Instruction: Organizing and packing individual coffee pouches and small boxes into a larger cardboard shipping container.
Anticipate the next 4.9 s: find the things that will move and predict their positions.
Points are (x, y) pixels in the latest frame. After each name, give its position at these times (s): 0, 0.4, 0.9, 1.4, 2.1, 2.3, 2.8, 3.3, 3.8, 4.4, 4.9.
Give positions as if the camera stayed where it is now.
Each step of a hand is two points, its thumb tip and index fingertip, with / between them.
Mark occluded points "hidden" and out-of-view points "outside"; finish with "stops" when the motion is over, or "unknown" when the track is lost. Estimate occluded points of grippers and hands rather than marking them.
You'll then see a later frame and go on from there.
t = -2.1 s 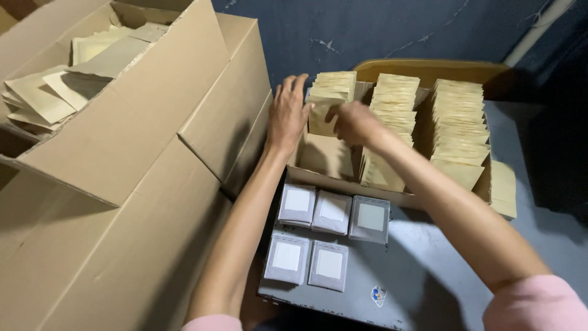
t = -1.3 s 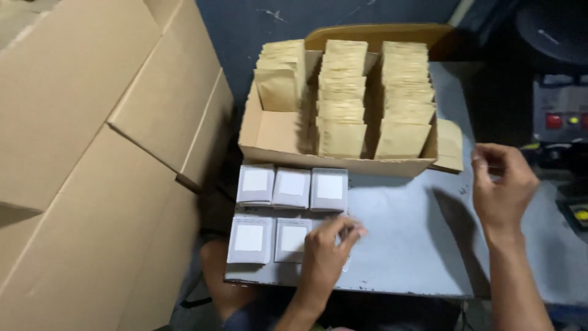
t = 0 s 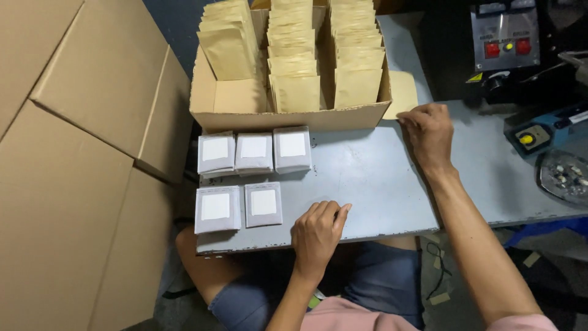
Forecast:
tan kraft paper pouch: (401, 95) (388, 153) (358, 192) (347, 192) (345, 189) (344, 190) (347, 190) (359, 184) (350, 198) (364, 190) (305, 225)
left hand: (348, 207)/(335, 220) (356, 200)/(340, 189) (344, 192)/(338, 191) (335, 199)/(333, 204) (325, 192)/(320, 187) (323, 191)/(319, 188) (316, 192)/(317, 190) (326, 194)/(325, 190) (323, 192)/(325, 189) (334, 210)/(319, 196) (308, 238)/(260, 202)
right hand: (404, 118)/(400, 115) (406, 156)/(416, 145) (365, 185)/(367, 183) (371, 180)/(375, 168) (369, 189)/(385, 179) (367, 191)/(375, 185) (365, 186)/(363, 189) (382, 186)/(377, 181) (369, 189)/(363, 189) (391, 180)/(386, 184) (334, 258)/(324, 234)

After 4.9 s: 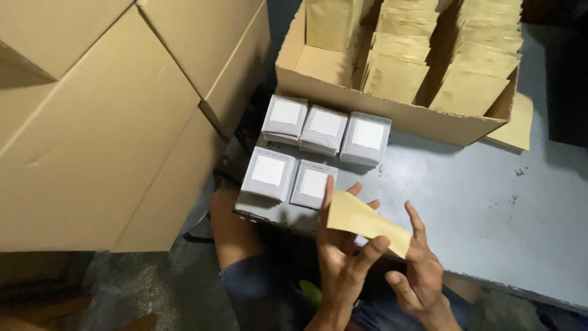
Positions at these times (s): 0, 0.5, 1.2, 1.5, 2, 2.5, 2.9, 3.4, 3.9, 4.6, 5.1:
tan kraft paper pouch: (367, 223) (245, 224) (275, 231) (289, 235) (274, 241) (275, 241) (278, 241) (290, 239) (287, 242) (322, 248) (367, 236)
white drip coffee sachet: (313, 184) (313, 181) (377, 185) (370, 228) (339, 238) (339, 237) (341, 239) (329, 243) (322, 249) (348, 238) (366, 230)
left hand: (385, 242)/(330, 181) (241, 233)/(206, 209) (267, 242)/(240, 216) (267, 243)/(265, 218) (264, 250)/(251, 229) (266, 251)/(244, 227) (267, 249)/(251, 226) (279, 245)/(267, 224) (277, 246)/(267, 227) (315, 251)/(305, 229) (330, 224)/(368, 223)
right hand: (393, 274)/(387, 242) (303, 211)/(300, 191) (405, 195)/(384, 180) (372, 238)/(375, 229) (337, 240)/(336, 239) (338, 236)/(336, 233) (338, 242)/(339, 237) (329, 243)/(320, 232) (335, 257)/(332, 232) (361, 263)/(363, 238) (381, 270)/(391, 219)

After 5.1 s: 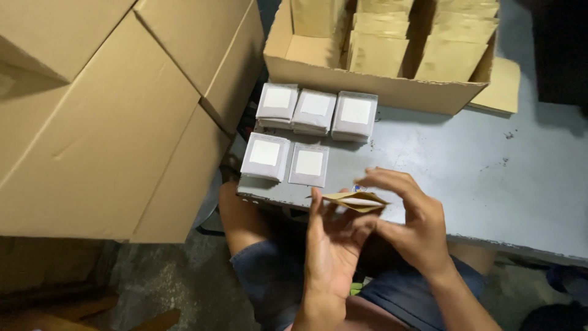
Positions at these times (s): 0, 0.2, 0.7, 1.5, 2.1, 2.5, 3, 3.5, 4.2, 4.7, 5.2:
tan kraft paper pouch: (351, 200) (385, 165) (353, 67) (310, 4) (307, 8) (311, 11) stops
tan kraft paper pouch: (500, 86) (500, 86) (500, 86) (500, 86) (500, 86) (500, 86) (500, 86) (500, 86) (542, 72) (418, 177) (409, 183)
left hand: (315, 191)/(351, 189) (325, 180)/(364, 181) (339, 35)/(337, 31) outside outside (296, 29)/(293, 22) (394, 144)/(397, 129) (413, 191)/(416, 178) (416, 195)/(414, 182) (405, 169)/(395, 191) (391, 169)/(389, 168)
right hand: (361, 225)/(368, 180) (404, 159)/(413, 155) (356, 51)/(358, 25) outside outside outside (531, 81)/(531, 62) (499, 112)/(500, 97) (576, 93)/(574, 87) (451, 170)/(448, 162) (451, 168)/(444, 172)

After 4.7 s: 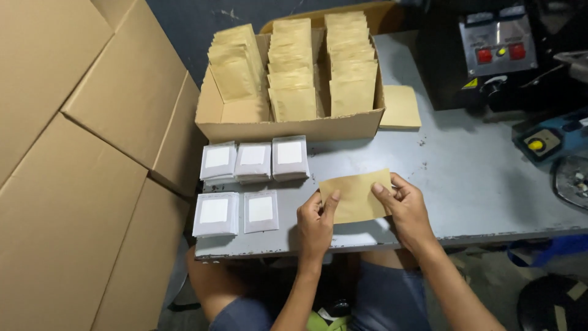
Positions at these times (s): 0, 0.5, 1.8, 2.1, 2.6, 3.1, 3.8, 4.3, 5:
tan kraft paper pouch: (356, 196) (351, 201) (382, 206) (365, 202) (342, 195) (341, 196) (349, 192) (347, 198) (360, 190)
left hand: (336, 193)/(334, 215) (325, 196)/(326, 195) (326, 191)/(333, 182) (328, 198)/(311, 177) (311, 194)/(293, 182) (312, 193)/(296, 181) (319, 197)/(319, 191) (311, 197)/(312, 195) (319, 196)/(321, 195)
right hand: (371, 185)/(368, 178) (374, 182)/(371, 187) (376, 199)/(383, 193) (381, 190)/(380, 170) (369, 195)/(384, 180) (366, 200)/(374, 184) (363, 194)/(368, 193) (374, 191)/(363, 194) (388, 183)/(375, 178)

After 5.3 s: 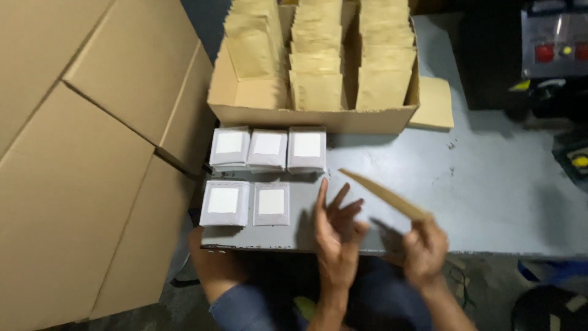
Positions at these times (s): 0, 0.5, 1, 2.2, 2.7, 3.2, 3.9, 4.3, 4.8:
tan kraft paper pouch: (386, 195) (254, 221) (170, 235) (196, 192) (249, 170) (255, 168) (277, 168) (332, 162) (280, 181)
white drip coffee sachet: (271, 202) (271, 202) (266, 198) (308, 184) (323, 173) (321, 178) hidden hidden hidden
left hand: (364, 225)/(326, 183) (261, 235)/(217, 199) (165, 243)/(137, 221) (173, 196)/(165, 188) (230, 168)/(221, 160) (248, 164)/(220, 158) (260, 163)/(252, 153) (255, 171)/(269, 159) (245, 155)/(254, 159)
right hand: (413, 234)/(406, 231) (346, 260)/(322, 248) (254, 231)/(238, 205) (302, 197)/(300, 178) (317, 178)/(316, 172) (309, 179)/(314, 169) (338, 182)/(333, 154) (349, 156)/(349, 149) (303, 197)/(296, 217)

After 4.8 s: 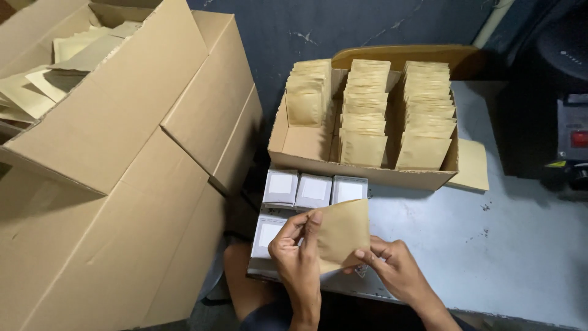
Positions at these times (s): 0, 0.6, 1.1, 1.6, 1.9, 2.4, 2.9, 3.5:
tan kraft paper pouch: (338, 235) (331, 224) (360, 158) (304, 105) stops
left hand: (317, 215)/(319, 216) (310, 207)/(314, 209) (334, 203)/(329, 193) (277, 108)/(278, 93) (279, 99)/(281, 90) (282, 101)/(283, 87) (284, 103)/(284, 88) (286, 115)/(284, 98)
right hand: (355, 251)/(346, 265) (364, 254)/(360, 253) (375, 143)/(397, 161) (315, 102)/(313, 89) (310, 107)/(306, 97) (311, 100)/(308, 91) (314, 99)/(312, 91) (326, 91)/(328, 77)

